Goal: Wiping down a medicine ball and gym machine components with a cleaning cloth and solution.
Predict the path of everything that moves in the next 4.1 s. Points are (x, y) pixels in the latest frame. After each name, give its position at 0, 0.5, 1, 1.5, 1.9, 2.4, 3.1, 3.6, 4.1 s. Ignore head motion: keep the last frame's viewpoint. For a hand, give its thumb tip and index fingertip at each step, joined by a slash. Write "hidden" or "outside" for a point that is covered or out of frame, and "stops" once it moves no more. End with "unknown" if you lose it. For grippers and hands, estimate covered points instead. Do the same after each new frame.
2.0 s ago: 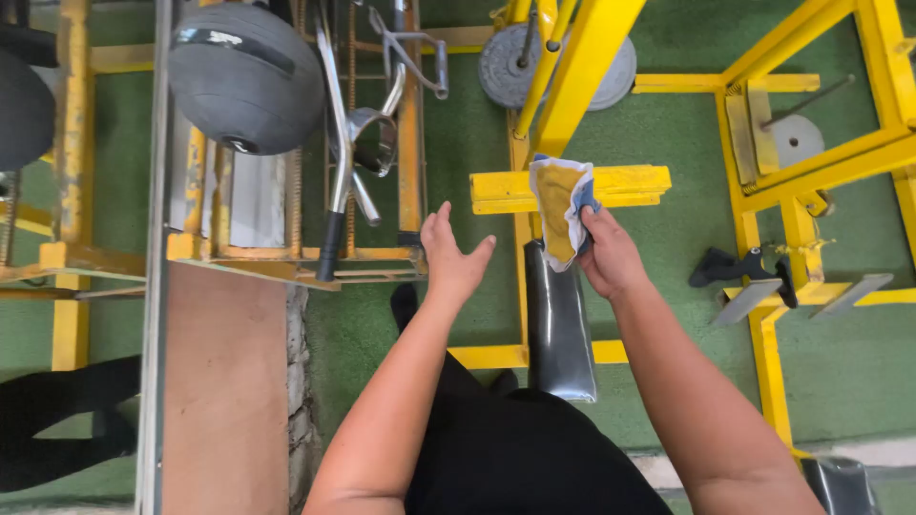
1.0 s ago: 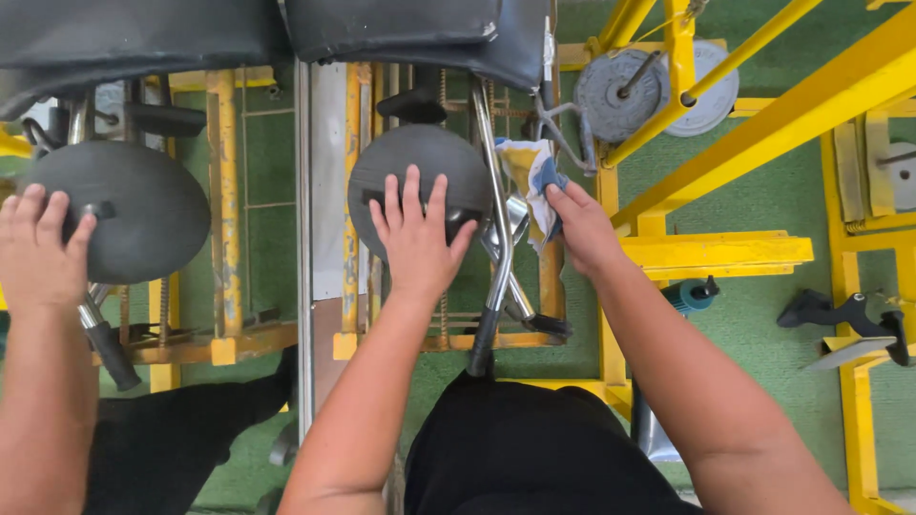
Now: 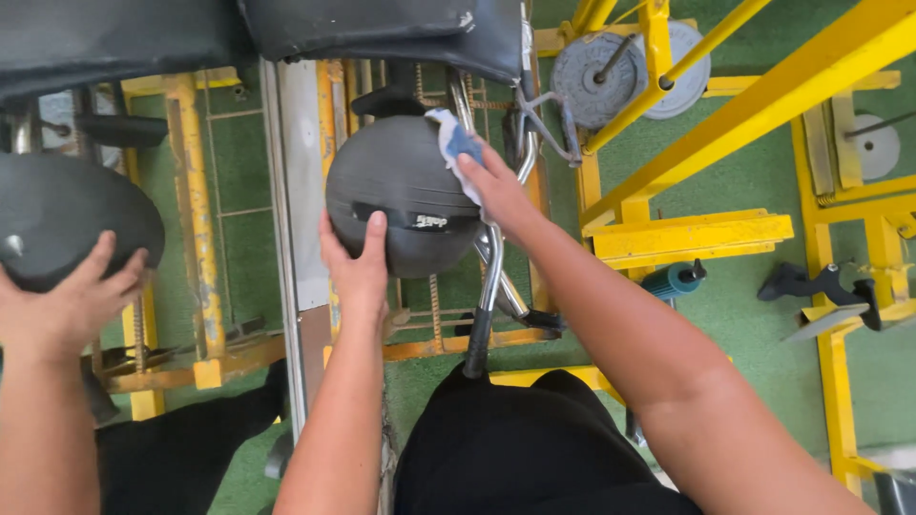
dark grey medicine ball: (405, 196) (533, 136) (546, 157) (521, 140) (506, 134) (521, 119) (518, 129) (523, 132) (528, 127)
blue, white and yellow cleaning cloth: (458, 150) (633, 123) (629, 156) (598, 173) (574, 155) (591, 130) (493, 80) (491, 87) (533, 103)
left hand: (380, 218)/(323, 210) (511, 169)/(429, 108) (523, 173)/(458, 124) (530, 169)/(465, 84) (494, 129)/(438, 84) (521, 137)/(461, 79) (544, 185)/(451, 97) (554, 194)/(465, 102) (554, 185)/(463, 100)
right hand: (463, 158)/(465, 139) (635, 146)/(628, 111) (628, 168)/(627, 140) (603, 170)/(587, 157) (573, 161)/(568, 152) (603, 124)/(589, 111) (496, 114)/(482, 76) (491, 93)/(478, 69) (543, 155)/(522, 120)

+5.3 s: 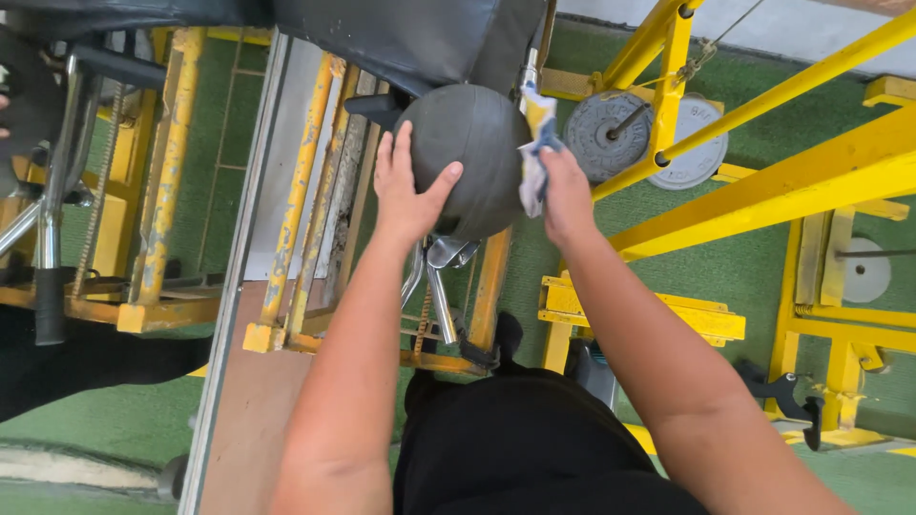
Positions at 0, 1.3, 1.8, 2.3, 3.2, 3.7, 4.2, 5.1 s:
dark grey medicine ball: (462, 162) (462, 173) (467, 165) (462, 181) (409, 195) (456, 164) (468, 173) (449, 178)
blue, white and yellow cleaning cloth: (538, 150) (478, 97) (468, 233) (471, 173) (488, 201) (519, 156) (489, 134) (461, 129)
left hand: (457, 171)/(402, 123) (432, 167)/(404, 138) (484, 94)/(478, 84) (445, 89)/(453, 107) (363, 173)/(355, 162) (447, 219)/(432, 120) (446, 223)/(441, 118) (431, 242)/(416, 145)
right hand: (548, 152)/(537, 144) (477, 109)/(477, 92) (457, 284)/(455, 249) (445, 219)/(454, 177) (490, 189)/(464, 187) (533, 176)/(533, 158) (481, 152)/(493, 117) (456, 134)/(468, 108)

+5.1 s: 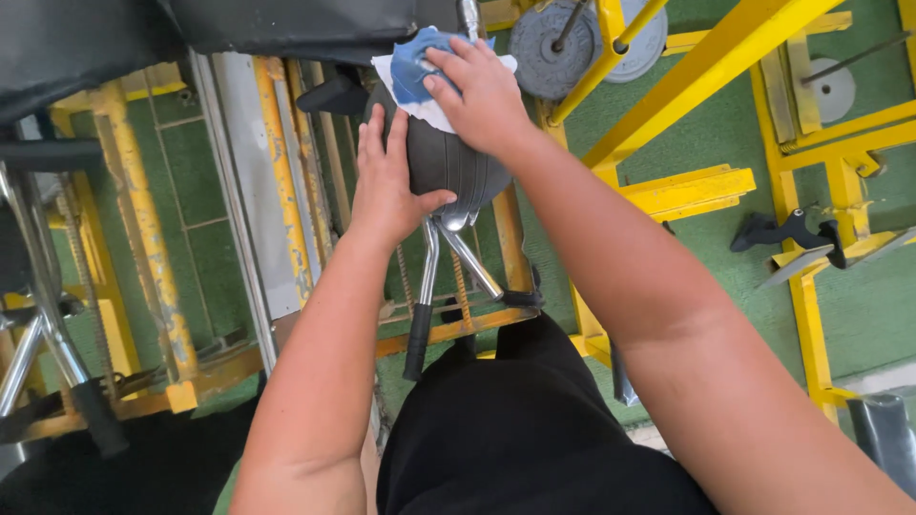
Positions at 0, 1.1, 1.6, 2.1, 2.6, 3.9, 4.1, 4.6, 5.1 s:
dark grey medicine ball: (441, 132) (454, 127) (446, 125) (449, 110) (450, 121) (446, 120) (448, 118) (450, 114) (455, 116)
blue, white and yellow cleaning cloth: (434, 76) (466, 95) (444, 65) (468, 127) (497, 50) (435, 66) (455, 87) (451, 65) (479, 144)
left hand: (447, 203)/(397, 109) (462, 187)/(401, 106) (468, 183)/(408, 92) (395, 70)/(368, 71) (394, 71)/(363, 108) (424, 112)/(374, 74) (424, 111)/(372, 73) (421, 112)/(374, 78) (450, 48)/(390, 37)
right hand: (431, 83)/(432, 52) (463, 138)/(460, 92) (451, 84)/(449, 46) (475, 184)/(466, 144) (508, 53)/(489, 70) (441, 91)/(439, 54) (455, 135)/(450, 92) (453, 101)/(449, 58) (487, 201)/(483, 166)

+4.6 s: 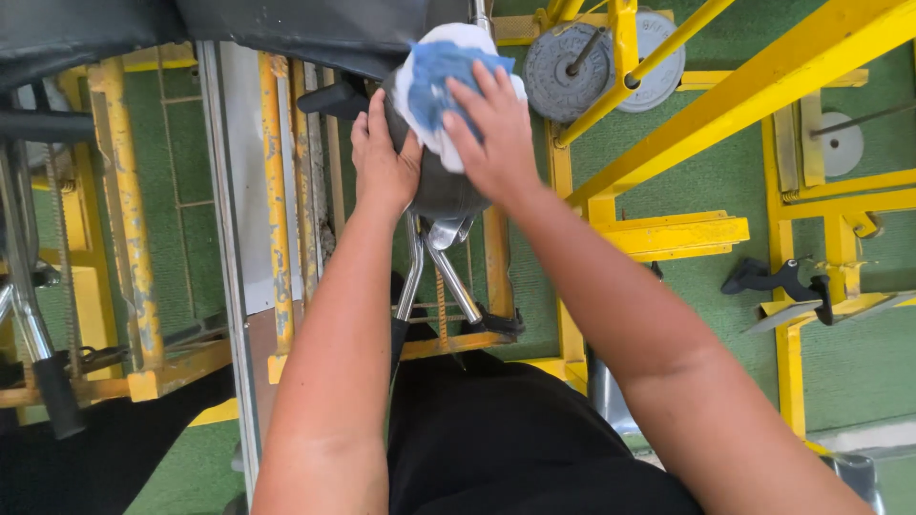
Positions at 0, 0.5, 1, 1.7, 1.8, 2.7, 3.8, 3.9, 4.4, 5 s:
dark grey medicine ball: (449, 137) (453, 141) (455, 159) (449, 173) (453, 177) (461, 150) (452, 164) (455, 164) (472, 177) (453, 171)
blue, white and yellow cleaning cloth: (455, 90) (474, 172) (575, 163) (453, 153) (458, 164) (544, 103) (459, 143) (450, 165) (512, 90) (528, 128)
left hand: (421, 131)/(377, 91) (455, 74)/(398, 53) (484, 172)/(408, 92) (466, 214)/(404, 127) (469, 214)/(403, 122) (409, 181)/(359, 144) (423, 158)/(391, 117) (416, 161)/(391, 116) (441, 176)/(392, 135) (424, 132)/(410, 104)
right hand: (453, 126)/(454, 83) (476, 229)/(475, 195) (588, 193)/(598, 156) (454, 199)/(449, 158) (460, 210)/(452, 174) (543, 100)/(508, 105) (455, 191)/(452, 147) (447, 232)/(434, 191) (532, 98)/(513, 113) (544, 138)/(523, 133)

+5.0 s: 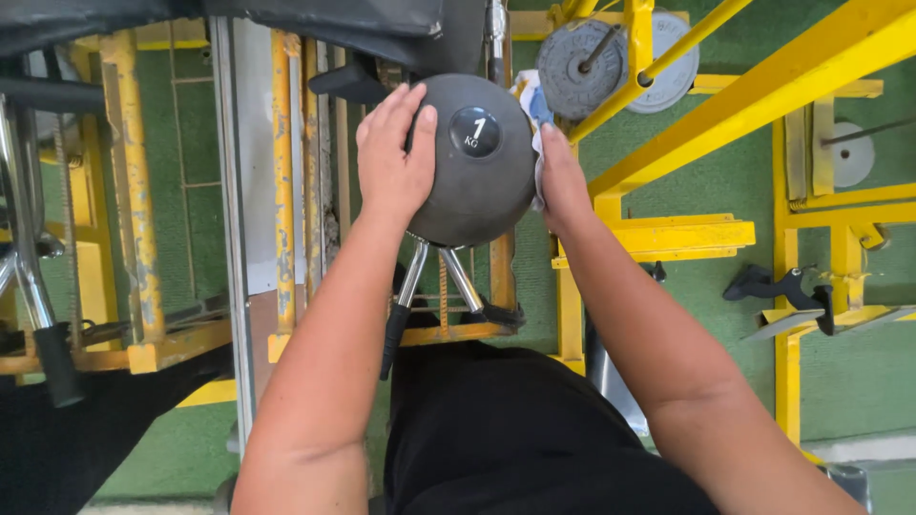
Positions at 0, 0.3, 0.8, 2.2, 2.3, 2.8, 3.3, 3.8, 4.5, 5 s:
dark grey medicine ball: (458, 160) (465, 175) (467, 172) (469, 169) (468, 176) (475, 169) (471, 162) (456, 134) (450, 129) (452, 125)
blue, white and yellow cleaning cloth: (535, 122) (485, 107) (477, 132) (519, 105) (488, 120) (513, 96) (479, 104) (466, 197) (459, 184) (439, 137)
left hand: (431, 118)/(418, 90) (438, 140)/(438, 110) (434, 138)/(431, 107) (474, 202)/(385, 118) (483, 207)/(391, 114) (495, 198)/(414, 107) (438, 122)/(390, 86) (477, 56)/(458, 86) (475, 60)/(460, 81) (470, 54)/(456, 71)
right hand: (551, 132)/(529, 126) (528, 87)/(503, 92) (488, 153)/(481, 117) (537, 105)/(523, 96) (503, 133)/(501, 105) (529, 97)/(519, 87) (465, 136)/(463, 102) (483, 254)/(454, 231) (472, 233)/(439, 216) (406, 196)/(384, 160)

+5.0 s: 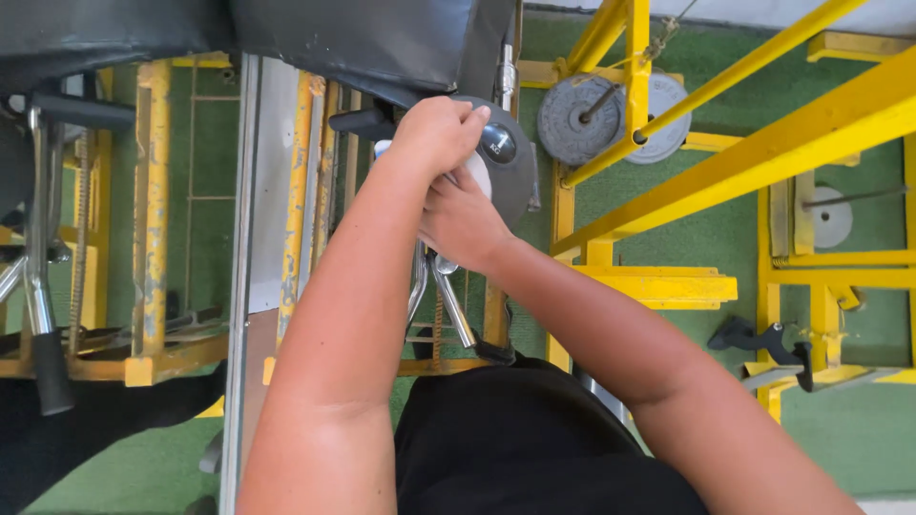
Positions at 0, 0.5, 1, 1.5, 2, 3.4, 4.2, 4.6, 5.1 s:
dark grey medicine ball: (464, 169) (463, 169) (464, 170) (463, 174) (467, 176) (460, 220) (460, 202) (464, 178) (466, 171)
blue, white and yellow cleaning cloth: (451, 179) (454, 183) (467, 186) (443, 150) (440, 132) (454, 167) (534, 163) (474, 134) (475, 210)
left hand: (485, 108)/(470, 120) (480, 110)/(472, 118) (404, 151)/(402, 130) (383, 156)/(404, 142) (403, 163)/(390, 143) (410, 167)/(412, 155) (393, 190)/(379, 167) (407, 160)/(390, 159) (459, 100)/(441, 82)
right hand: (415, 230)/(398, 196) (431, 236)/(412, 213) (479, 233)/(457, 219) (436, 221)/(421, 186) (429, 156)/(426, 126) (465, 183)/(465, 156) (530, 163)/(501, 171) (477, 164)/(484, 127) (472, 261)/(464, 229)

